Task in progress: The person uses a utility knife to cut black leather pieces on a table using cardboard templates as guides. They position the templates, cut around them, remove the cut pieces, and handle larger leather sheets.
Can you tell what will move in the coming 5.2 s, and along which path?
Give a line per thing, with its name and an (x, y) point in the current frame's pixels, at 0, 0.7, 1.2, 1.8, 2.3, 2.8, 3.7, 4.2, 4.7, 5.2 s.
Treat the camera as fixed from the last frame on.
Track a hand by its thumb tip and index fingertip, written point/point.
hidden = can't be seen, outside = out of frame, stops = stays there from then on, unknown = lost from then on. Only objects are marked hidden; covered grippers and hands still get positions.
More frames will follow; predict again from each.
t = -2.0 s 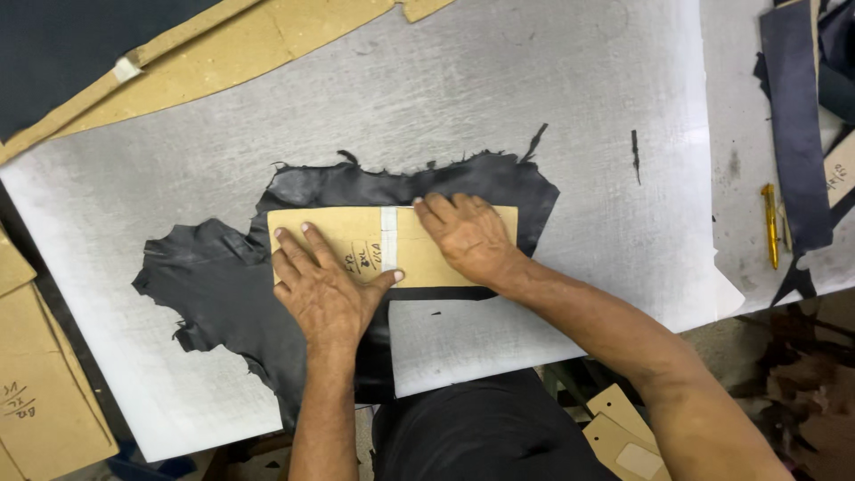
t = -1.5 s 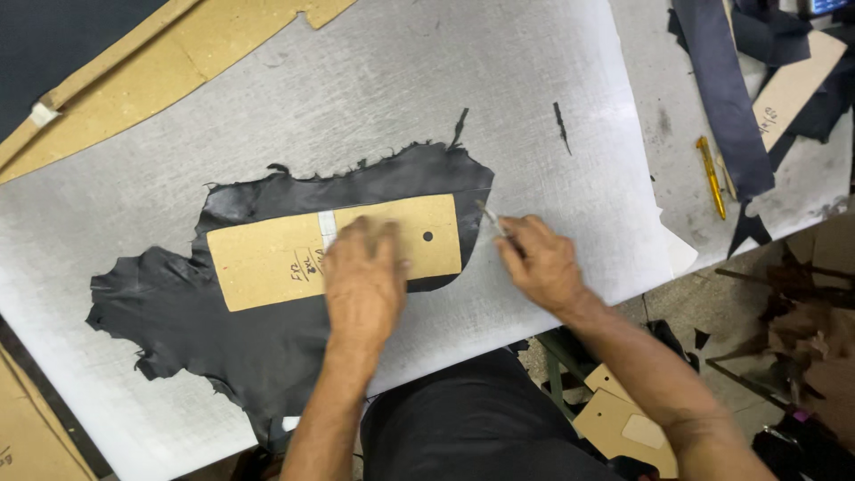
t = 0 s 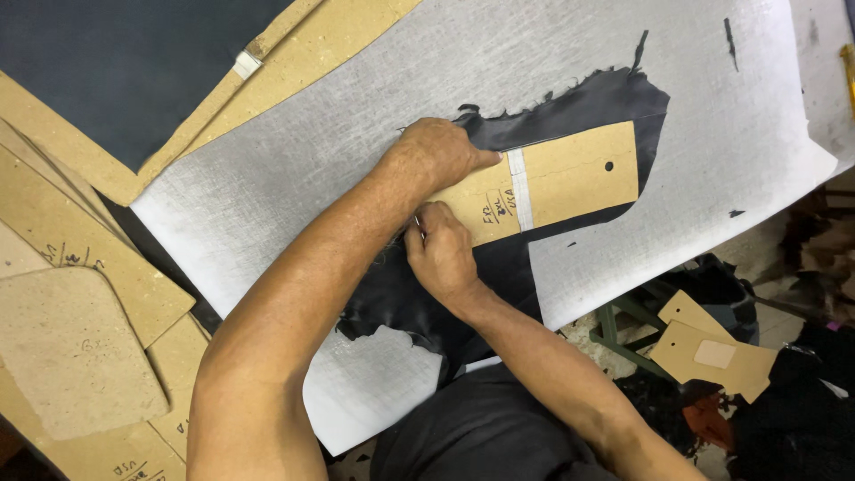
silver utility knife: (419, 224) (442, 289) (532, 257) (633, 221) (635, 151) (630, 142) (564, 149) (377, 197) (637, 133) (639, 230)
wide cardboard template with white tape: (521, 190) (521, 189) (497, 188) (476, 194) (488, 185) (497, 220) (501, 251) (497, 352) outside outside
irregular black leather hide: (407, 301) (407, 301) (407, 301) (407, 301) (407, 301) (407, 301) (407, 301) (407, 301) (407, 301) (428, 295)
wide cut black leather panel: hidden hidden hidden hidden (602, 133) (602, 133) (544, 207) (464, 319) outside outside
long ragged black leather strip: hidden hidden hidden hidden (574, 97) (574, 97) (574, 97) (531, 127) (513, 134) (513, 134)
triangular black leather scrap: hidden hidden hidden hidden (626, 145) (626, 145) (626, 145) (626, 145) (631, 153) (665, 244)
left hand: (469, 173)/(485, 165) (440, 202)/(494, 158) (434, 210)/(489, 162) (465, 235)/(463, 161) (438, 203)/(462, 174) (456, 206)/(451, 195) (473, 245)/(482, 233) (436, 381)/(438, 360) outside (383, 218)/(353, 199)
right hand: (413, 222)/(419, 217) (444, 298)/(446, 288) (498, 257)/(482, 238) (641, 217)/(639, 199) (627, 153)/(625, 144) (612, 142)/(609, 143) (557, 154)/(548, 142) (396, 201)/(391, 190) (622, 145)/(637, 129) (640, 224)/(630, 219)

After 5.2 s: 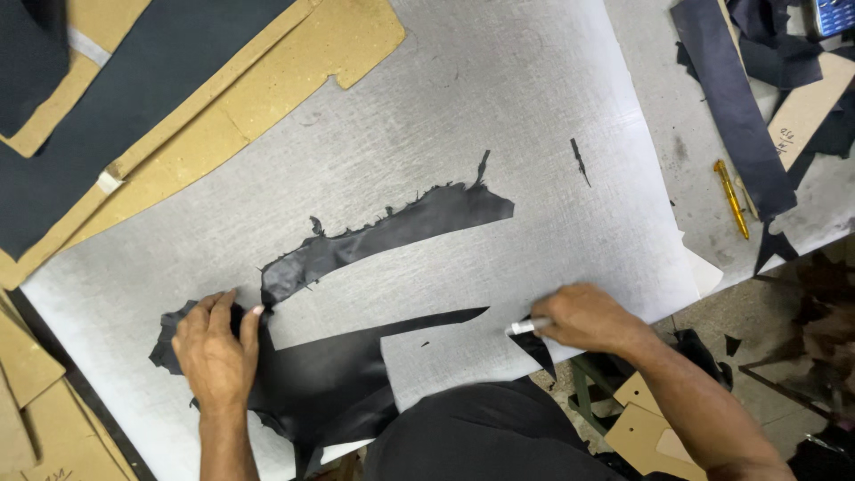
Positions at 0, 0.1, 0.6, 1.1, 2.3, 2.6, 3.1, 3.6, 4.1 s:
silver utility knife: (529, 326) (526, 252) (499, 185) (573, 198) (473, 244) (528, 219) (384, 271) (315, 285) hidden
irregular black leather hide: (294, 381) (294, 380) (290, 399) (282, 410) (272, 396) (273, 400) (249, 426) (238, 427) (224, 427)
long ragged black leather strip: (387, 234) (387, 234) (384, 224) (435, 229) (411, 244) (395, 246) (398, 243) (398, 243) (552, 327)
left hand: (261, 305)/(233, 287) (280, 296)/(249, 284) (290, 276)/(255, 263) (313, 288)/(283, 275) (317, 256)/(299, 249) (287, 272)/(263, 257) (236, 303)/(206, 299) (263, 279)/(252, 283) (211, 316)/(187, 304)
right hand: (528, 321)/(525, 312) (523, 264)/(526, 258) (494, 202)/(514, 205) (551, 216)/(578, 199) (483, 255)/(480, 238) (516, 227)/(538, 215) (401, 276)/(386, 257) (336, 294)/(314, 276) (616, 377)/(600, 370)

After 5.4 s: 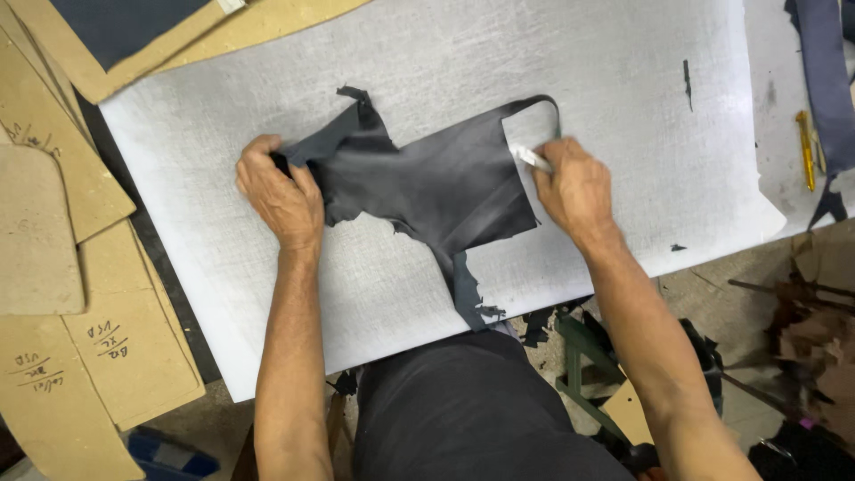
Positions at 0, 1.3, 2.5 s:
silver utility knife: (533, 159) hidden (657, 192)
irregular black leather hide: (414, 184) (397, 189) (403, 186)
narrow rounded cardboard template: outside outside (601, 197)
long purplish leather strip: (828, 73) (854, 24) (807, 74)
left hand: (290, 145)/(275, 125) (441, 239)/(408, 191) (438, 239)/(394, 200)
right hand: (536, 159)/(543, 154) outside (656, 190)/(642, 180)

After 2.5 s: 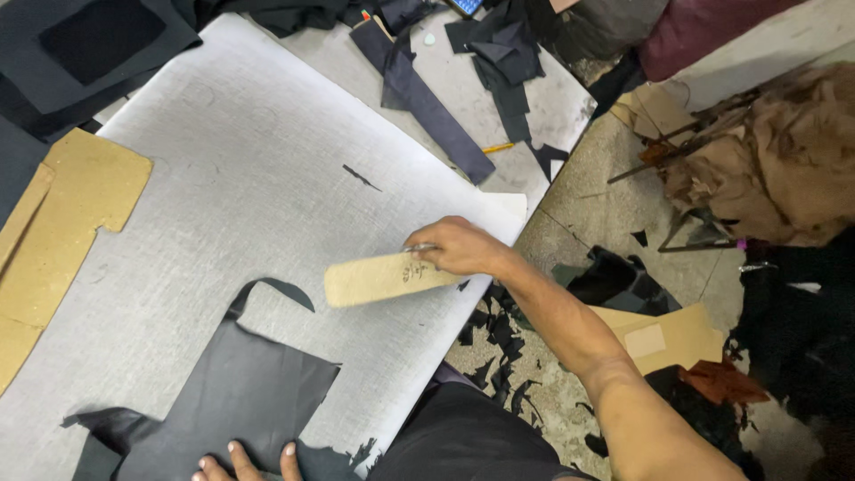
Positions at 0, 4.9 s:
silver utility knife: (421, 249) (388, 300)
narrow rounded cardboard template: (394, 277) (365, 284)
right hand: (416, 251)/(406, 247) (394, 302)/(396, 267)

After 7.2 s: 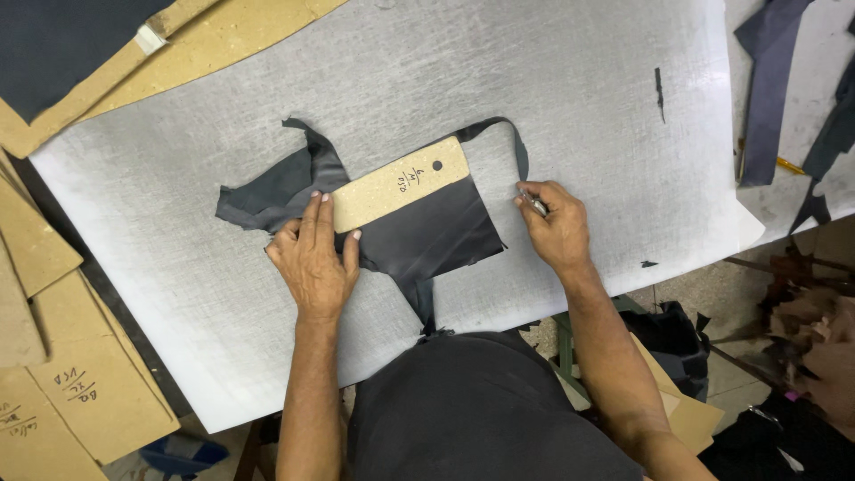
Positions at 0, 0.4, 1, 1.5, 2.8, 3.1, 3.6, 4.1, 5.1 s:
silver utility knife: (534, 203) (527, 239) (502, 250) (535, 250) (558, 229) (558, 224) (552, 223) (510, 200) (492, 230)
irregular black leather hide: (387, 238) (387, 238) (387, 238) (387, 238) (374, 219) (377, 217) (361, 215) stops
narrow rounded cardboard template: (397, 184) (375, 195) (456, 209) stops
left hand: (353, 234)/(325, 201) (382, 260)/(383, 255) (443, 235)/(439, 200) (463, 240)/(442, 186) (439, 319)/(423, 295) (420, 314)/(425, 300) (445, 274)/(441, 235) (479, 252)/(442, 179) (480, 250)/(445, 166)
right hand: (520, 200)/(521, 187) (504, 241)/(500, 227) (484, 254)/(484, 224) (519, 249)/(527, 228) (536, 230)/(534, 232) (536, 226)/(533, 229) (531, 226)/(530, 227) (523, 223)/(522, 191) (496, 244)/(492, 223)

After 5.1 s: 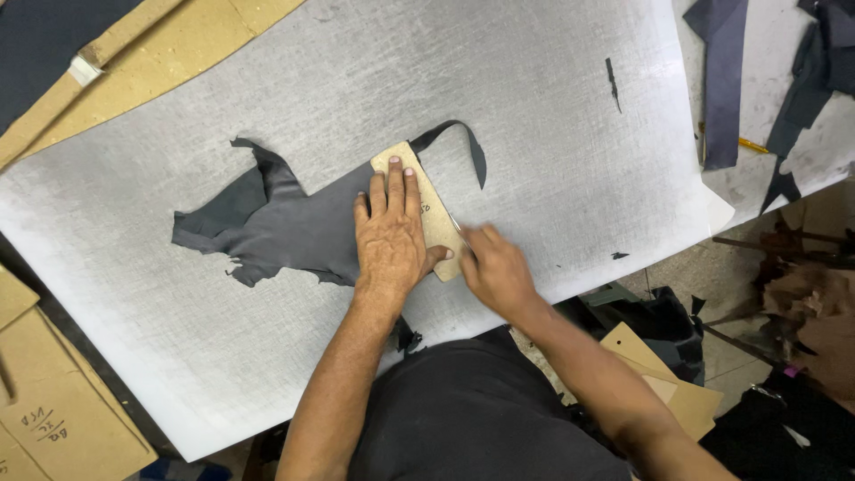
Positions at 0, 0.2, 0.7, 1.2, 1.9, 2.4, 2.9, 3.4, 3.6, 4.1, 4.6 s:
silver utility knife: (461, 232) (491, 281) (511, 260) (502, 256) (462, 257) (478, 280) (397, 188) (379, 180) (416, 197) (502, 234) (549, 220)
narrow rounded cardboard template: (421, 211) (421, 210) (415, 212) (412, 215) (421, 217) (415, 214) (402, 179) (397, 168) (409, 195) (387, 193) (245, 27)
small black leather rectangle: hidden hidden hidden hidden hidden hidden hidden hidden hidden (423, 185) (490, 219)
left hand: (451, 253)/(407, 172) (452, 255)/(407, 173) (448, 258)/(400, 177) (446, 262)/(399, 180) (419, 188)/(408, 171) (435, 253)/(403, 176) (437, 186)/(421, 163) (431, 183)/(417, 159) (430, 180)/(419, 159) (355, 161)/(333, 150) (343, 221)/(333, 200)
right hand: (466, 246)/(461, 225) (498, 296)/(493, 275) (513, 274)/(511, 252) (503, 272)/(501, 249) (468, 272)/(464, 249) (480, 294)/(477, 272) (396, 218)/(397, 196) (383, 201)/(385, 182) (422, 268)/(424, 248) (482, 248)/(497, 240) (551, 241)/(556, 228)

